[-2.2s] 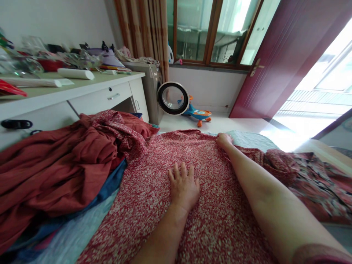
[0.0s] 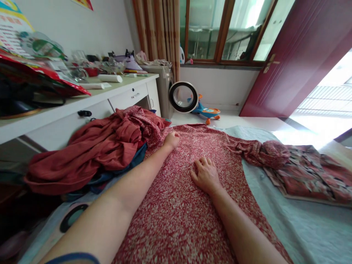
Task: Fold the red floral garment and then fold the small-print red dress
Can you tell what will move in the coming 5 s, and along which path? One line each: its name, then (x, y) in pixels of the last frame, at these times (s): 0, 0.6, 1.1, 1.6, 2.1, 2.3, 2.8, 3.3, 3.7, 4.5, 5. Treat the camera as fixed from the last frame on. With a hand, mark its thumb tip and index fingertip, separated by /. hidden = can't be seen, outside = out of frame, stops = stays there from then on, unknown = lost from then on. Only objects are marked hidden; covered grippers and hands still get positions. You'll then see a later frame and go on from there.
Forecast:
left hand: (177, 139)/(180, 138) (195, 136)/(194, 132) (176, 128)/(176, 125) (177, 128)/(176, 130) (181, 129)/(180, 131) (182, 132)/(182, 132) (175, 126)/(176, 125) (178, 127)/(179, 124) (179, 130)/(180, 128) (165, 131)/(167, 128) (166, 131)/(167, 130)

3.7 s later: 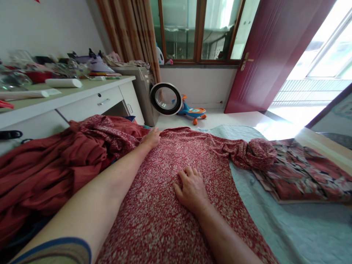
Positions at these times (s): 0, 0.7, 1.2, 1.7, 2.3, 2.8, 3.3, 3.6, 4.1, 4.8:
left hand: (159, 137)/(162, 134) (143, 140)/(146, 137) (145, 140)/(146, 138) (150, 135)/(149, 136) (149, 138)/(147, 136) (147, 135)/(148, 134) unknown

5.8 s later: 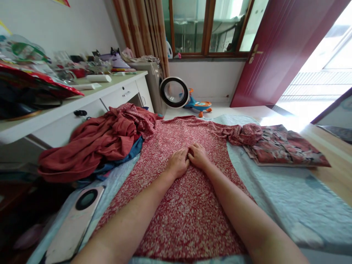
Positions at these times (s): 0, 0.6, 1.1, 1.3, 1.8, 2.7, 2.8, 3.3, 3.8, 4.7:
left hand: (188, 159)/(189, 148) (189, 160)/(190, 152) (195, 194)/(196, 188) (189, 213)/(195, 207) (193, 248)/(199, 247) (206, 198)/(207, 184) (206, 198)/(207, 184) (203, 185)/(206, 172) (206, 159)/(208, 146) (210, 138)/(211, 136)
right hand: (188, 153)/(188, 151) (204, 169)/(204, 161) (218, 195)/(216, 185) (229, 203)/(227, 193) (241, 217)/(238, 206) (246, 139)/(250, 132) (246, 138)/(247, 134) (220, 148)/(214, 139) (245, 191)/(241, 187) (251, 208)/(249, 194)

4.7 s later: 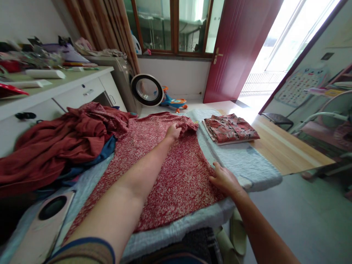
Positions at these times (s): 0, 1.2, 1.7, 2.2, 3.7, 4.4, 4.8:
small-print red dress: (161, 158) (159, 158) (154, 159) (150, 158) (148, 160) (153, 159) (148, 159)
left hand: (181, 129)/(182, 127) (167, 119)/(166, 117) (144, 117)/(142, 115) (136, 115)/(135, 111) unknown
right hand: (213, 176)/(212, 167) (202, 179)/(197, 175) (190, 186)/(185, 184) (188, 186)/(181, 182) (182, 195)/(173, 191) (179, 197)/(170, 189) (185, 202)/(179, 189)

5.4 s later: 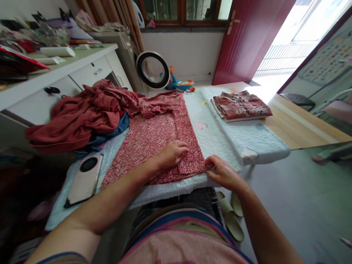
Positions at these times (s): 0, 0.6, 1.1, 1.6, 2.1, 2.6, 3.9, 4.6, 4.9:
left hand: (184, 155)/(190, 154) (181, 168)/(185, 171) (177, 165)/(182, 166) (176, 174)/(182, 174) (177, 174)/(180, 173) (182, 179)/(183, 176) (176, 117)/(175, 116) (177, 116)/(177, 114) (177, 115)/(178, 114)
right hand: (210, 171)/(206, 168) (206, 170)/(205, 169) (204, 171)/(204, 167) (208, 170)/(206, 171) (209, 172)/(205, 172) (201, 161)/(196, 159) (186, 121)/(184, 120) (186, 121)/(185, 120) (184, 111)/(183, 112)

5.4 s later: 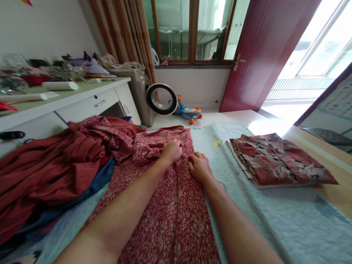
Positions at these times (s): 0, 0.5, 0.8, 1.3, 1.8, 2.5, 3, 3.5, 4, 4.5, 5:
left hand: (180, 148)/(182, 148) (187, 133)/(186, 134) (190, 136)/(189, 136) (191, 131)/(191, 129) (190, 132)/(191, 128) (188, 131)/(190, 129) (190, 138)/(191, 138) (190, 140)/(191, 136) (188, 146)/(191, 144) (188, 165)/(190, 160) (192, 248)/(196, 226)

